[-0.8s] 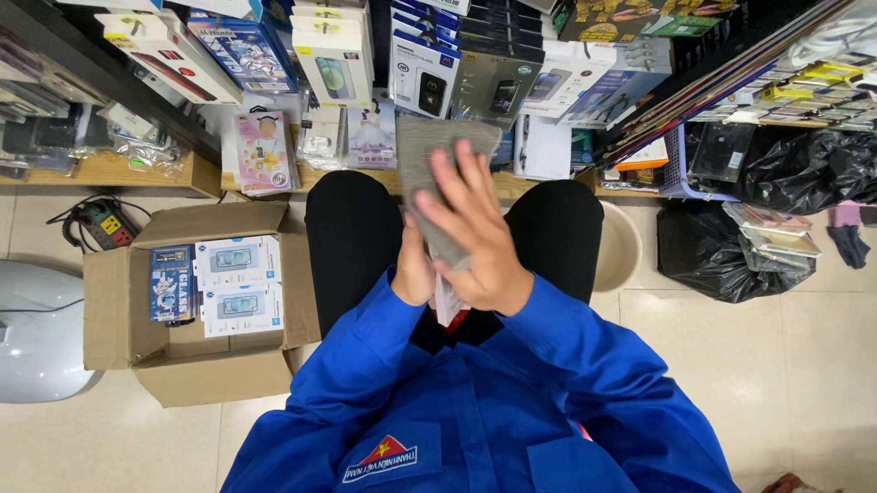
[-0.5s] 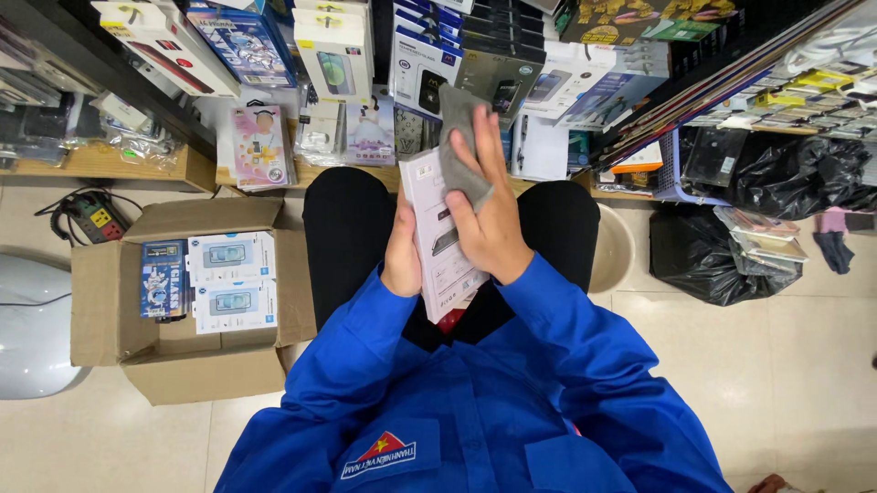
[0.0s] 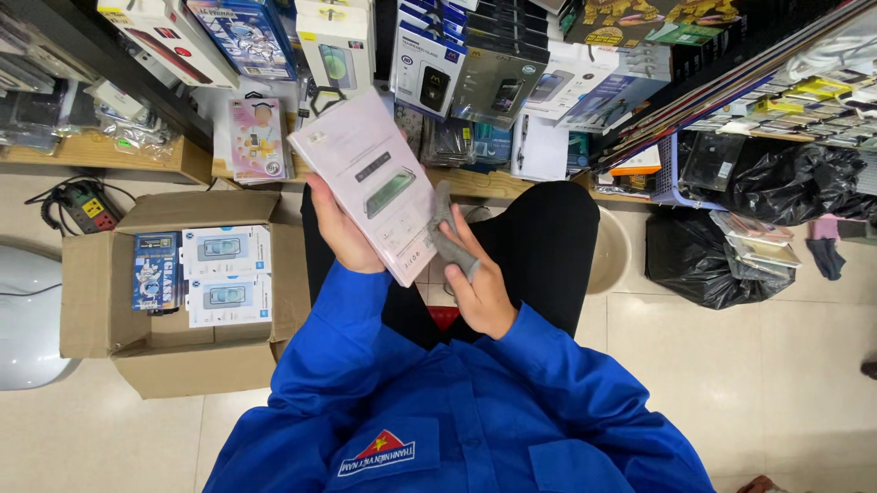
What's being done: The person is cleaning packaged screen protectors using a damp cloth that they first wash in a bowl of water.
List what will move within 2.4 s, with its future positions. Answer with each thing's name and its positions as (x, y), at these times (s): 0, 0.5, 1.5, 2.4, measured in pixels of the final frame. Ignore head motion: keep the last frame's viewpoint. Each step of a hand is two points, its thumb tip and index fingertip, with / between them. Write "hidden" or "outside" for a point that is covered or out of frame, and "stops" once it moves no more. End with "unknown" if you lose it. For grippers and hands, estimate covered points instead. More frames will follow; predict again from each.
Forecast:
stack of pink screen protector packages: (373, 186) (356, 194) (353, 206) (450, 236)
gray cloth: (448, 233) (458, 250) (452, 269) (495, 162)
left hand: (312, 175)/(352, 125) (300, 229)/(298, 162) (341, 214)/(314, 145) (410, 204)/(455, 186)
right hand: (450, 261)/(444, 223) (461, 242)/(436, 236) (480, 260)/(461, 249) (492, 192)/(497, 141)

